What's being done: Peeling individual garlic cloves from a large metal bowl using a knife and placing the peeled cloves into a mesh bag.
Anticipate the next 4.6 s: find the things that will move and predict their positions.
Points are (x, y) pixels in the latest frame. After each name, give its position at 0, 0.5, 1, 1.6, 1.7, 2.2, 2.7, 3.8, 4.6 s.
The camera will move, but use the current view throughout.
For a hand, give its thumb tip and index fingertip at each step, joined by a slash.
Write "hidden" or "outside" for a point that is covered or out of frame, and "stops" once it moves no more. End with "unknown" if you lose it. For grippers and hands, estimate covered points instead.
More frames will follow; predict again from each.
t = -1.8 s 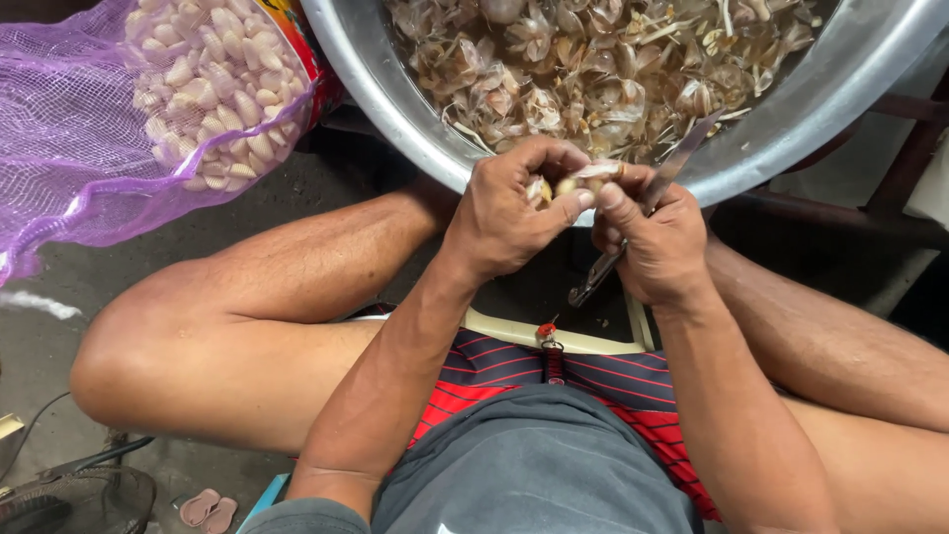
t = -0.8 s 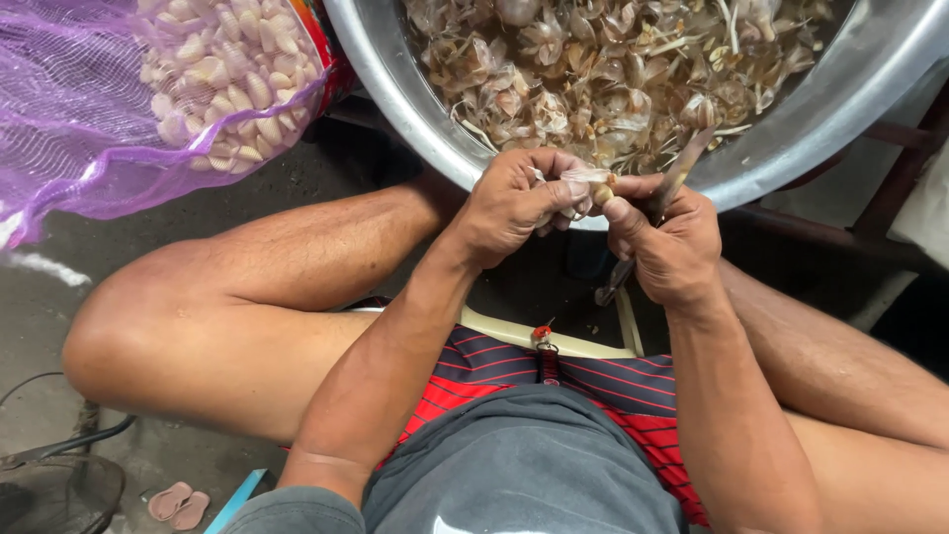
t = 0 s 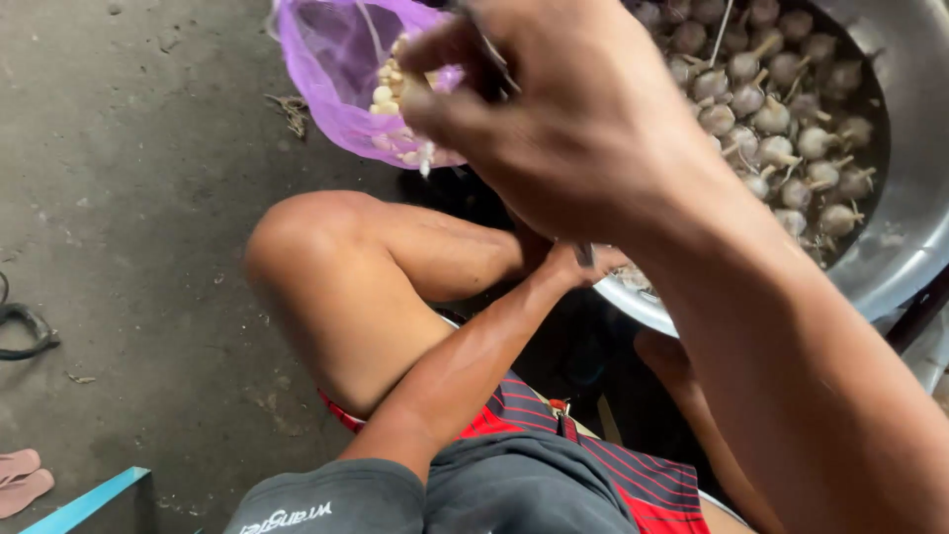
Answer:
steel knife: (501, 71) (715, 284) (688, 333) (696, 337) (692, 337) (684, 336) (687, 333) hidden (695, 324)
garlic clove: hidden (644, 247) (666, 299) (672, 301) (668, 301) (662, 304) (647, 308) (445, 75) hidden
left hand: (633, 257)/(615, 254) (638, 263)/(643, 239) (674, 299)/(680, 304) (678, 299)/(680, 288) (675, 305)/(677, 301) (672, 294)/(661, 296) (671, 283)/(661, 266) (634, 261)/(625, 239) (652, 263)/(655, 237)
right hand: (422, 108)/(415, 74) (686, 265)/(690, 246) (663, 307)/(660, 299) (670, 315)/(668, 299) (667, 315)/(666, 300) (655, 315)/(660, 301) (647, 315)/(665, 298) (463, 94)/(464, 56) (679, 296)/(665, 289)

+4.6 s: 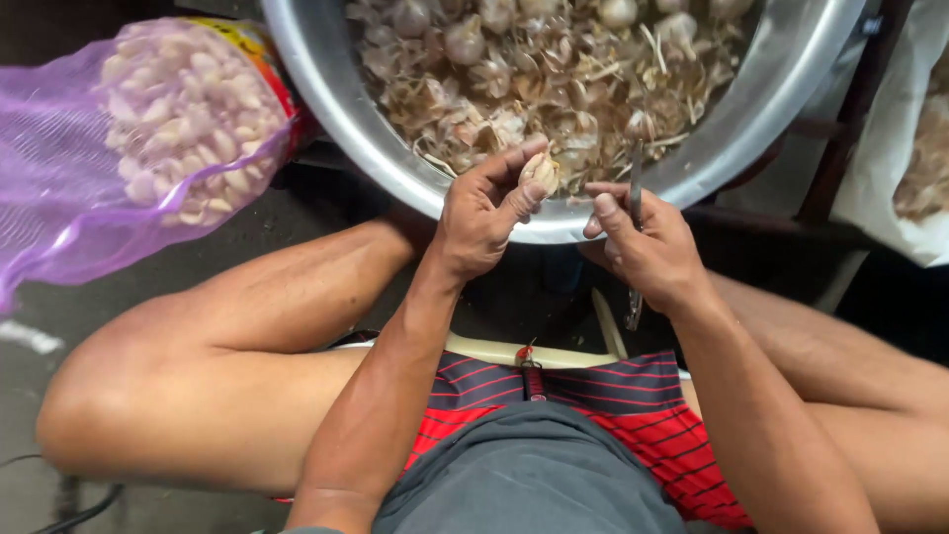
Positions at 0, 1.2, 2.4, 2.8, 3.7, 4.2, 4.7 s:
steel knife: (635, 223) (627, 228) hidden (598, 250) (642, 229) (622, 236) (578, 225)
small garlic bulb: (540, 174) (574, 205) (564, 231) (566, 230) (473, 172) (523, 219) (528, 215)
garlic clove: hidden hidden hidden hidden (597, 213) (567, 198) (562, 190)
left hand: (547, 183)/(544, 144) (578, 210)/(579, 186) (563, 230)/(553, 229) (566, 234)/(556, 225) (471, 151)/(493, 148) (565, 201)/(569, 188) (564, 195)/(567, 171)
right hand: (602, 199)/(589, 191) (566, 230)/(574, 185) (585, 228)/(567, 214) (557, 243)/(568, 205) (603, 226)/(593, 213) (579, 228)/(579, 200) (586, 245)/(574, 203)

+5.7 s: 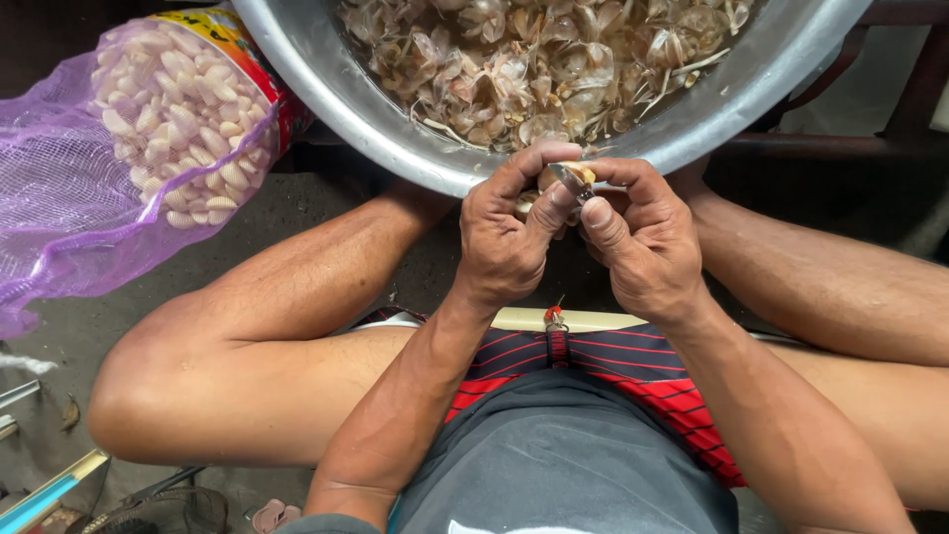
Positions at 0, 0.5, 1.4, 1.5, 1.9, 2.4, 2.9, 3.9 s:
steel knife: (583, 190) (602, 191) (634, 194) (643, 197) (645, 208) (648, 199) (633, 192) (633, 204)
small garlic bulb: (526, 203) hidden hidden hidden hidden (507, 194) (485, 196) hidden
garlic clove: (574, 174) (567, 177) (561, 173) (566, 170) (561, 171) (561, 177) (560, 201) (555, 200)
left hand: (576, 185)/(579, 151) (576, 189)/(574, 149) (560, 194)/(550, 186) (560, 193)/(550, 180) (541, 181)/(543, 183) (551, 190)/(552, 144) (544, 204)/(557, 166) (532, 190)/(518, 195)
right hand: (592, 202)/(578, 168) (610, 179)/(592, 175) (585, 179)/(584, 167) (585, 180)/(589, 165) (576, 183)/(584, 165) (582, 184)/(587, 167) (580, 198)/(573, 164) (573, 202)/(578, 180)

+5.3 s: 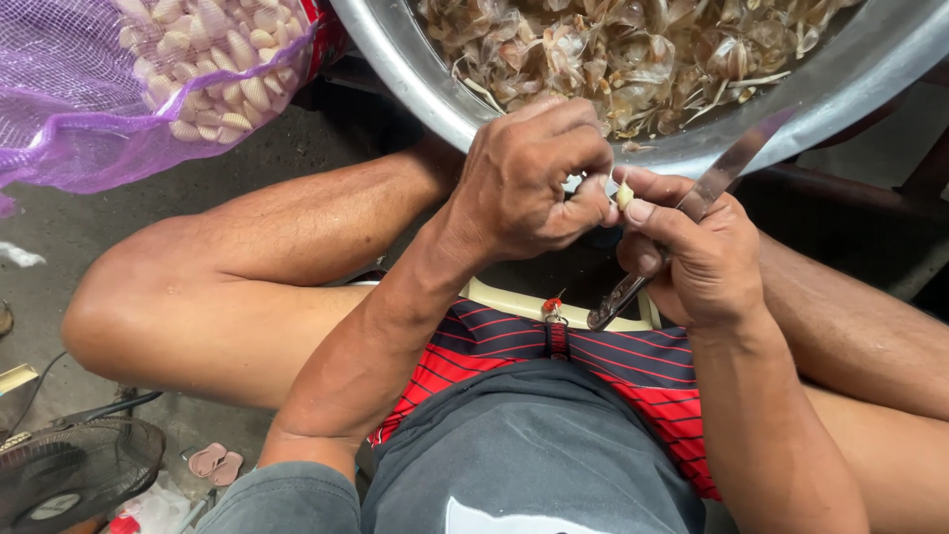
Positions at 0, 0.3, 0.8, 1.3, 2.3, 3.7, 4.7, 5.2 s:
steel knife: (690, 208) (690, 205) (702, 210) (686, 204) (707, 217) (698, 208) (708, 177) outside
small garlic bulb: hidden hidden hidden hidden (568, 188) (574, 177) (538, 132) (548, 90)
garlic clove: (623, 194) (624, 192) (621, 206) (617, 202) (631, 195) (640, 177) (640, 150) outside
left hand: (606, 181)/(587, 179) (605, 203)/(623, 147) (601, 210)/(579, 208) (592, 204)/(601, 209) (605, 210)/(606, 217) (614, 182)/(620, 176) (583, 126)/(592, 124) (571, 75)/(581, 79)
right hand: (638, 211)/(628, 179) (643, 204)/(647, 186) (644, 208)/(646, 197) (645, 198)/(636, 186) (645, 206)/(645, 173) (644, 191)/(646, 173) (656, 163)/(651, 150) (7, 134)/outside

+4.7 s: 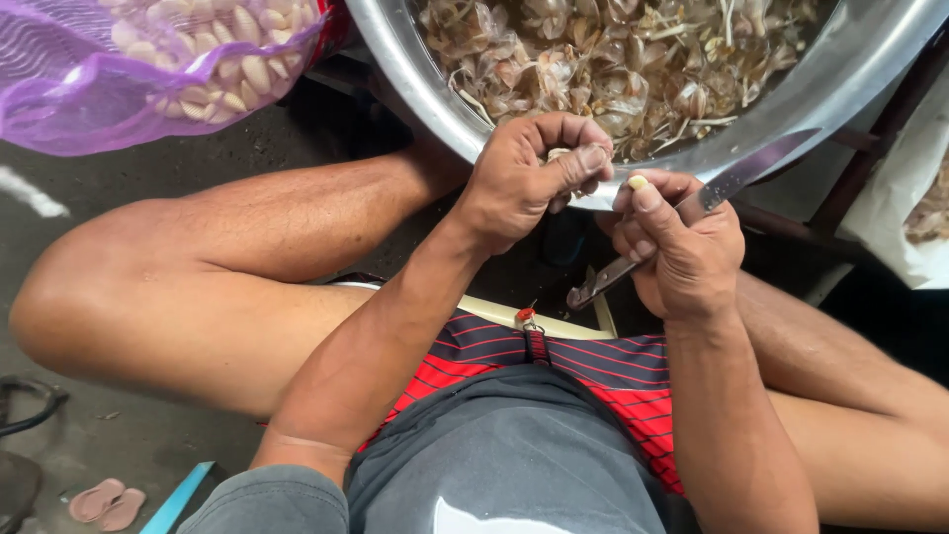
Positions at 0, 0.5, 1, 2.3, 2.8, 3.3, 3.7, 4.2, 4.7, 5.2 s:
steel knife: (692, 209) outside (668, 11) (648, 213) (654, 212) (657, 215) (652, 219) (652, 216) (643, 222) (650, 216)
small garlic bulb: (558, 157) (554, 125) (552, 102) hidden hidden hidden hidden hidden (576, 199) hidden
garlic clove: (638, 182) (118, 57) hidden hidden hidden hidden hidden hidden hidden hidden
garlic clove: hidden hidden hidden (626, 178) (616, 186) (627, 182) (621, 186) (614, 186) (597, 205) (621, 201)
left hand: (599, 156)/(604, 155) (556, 118)/(563, 123) (563, 70)/(569, 72) (636, 164)/(624, 175) (606, 163)/(625, 133) (617, 180)/(609, 186) (627, 184)/(610, 188) (613, 218)/(635, 157) (605, 227)/(618, 203) (601, 200)/(627, 183)
right hand: (652, 194)/(645, 184) (169, 76)/(178, 24) outside/(600, 26) (634, 178)/(628, 170) (634, 190)/(629, 172) (633, 189)/(637, 175) (616, 194)/(616, 164) (632, 197)/(615, 174) (614, 211)/(617, 207) (641, 190)/(625, 193)

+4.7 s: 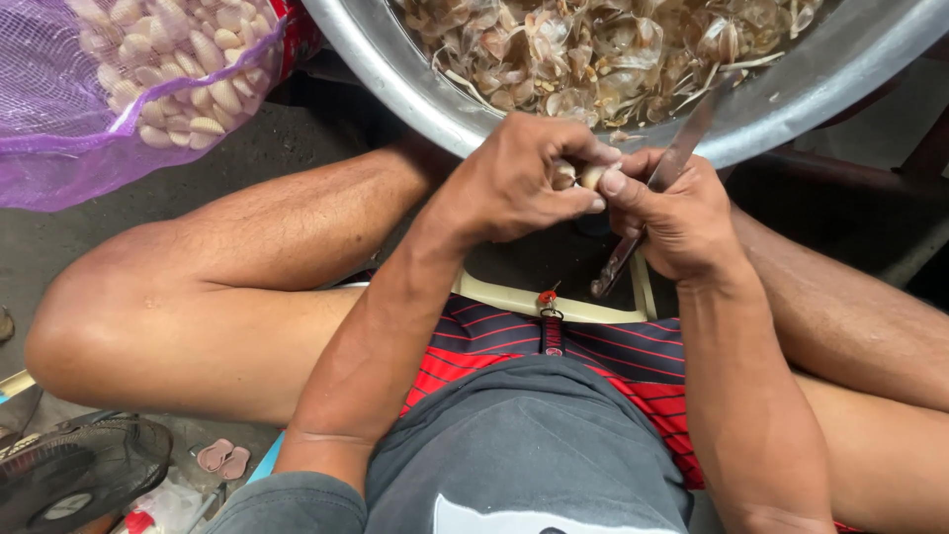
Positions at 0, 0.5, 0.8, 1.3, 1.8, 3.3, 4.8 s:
steel knife: (652, 190) (662, 181) (667, 183) (669, 186) (666, 183) (674, 195) (681, 193)
garlic clove: (593, 177) (627, 167) (623, 160) (625, 166) (611, 171) stops
left hand: (598, 203)/(611, 174) (586, 175)/(612, 153) (605, 162)/(600, 162) (593, 151)/(606, 131) (605, 163)/(587, 164) (599, 174)/(603, 165) (585, 140)/(594, 137)
right hand: (617, 181)/(623, 175) (648, 153)/(633, 157) (646, 153)/(647, 159) (643, 162)/(637, 164) (625, 163)/(629, 169) (609, 187)/(622, 166) (614, 179)/(630, 165)

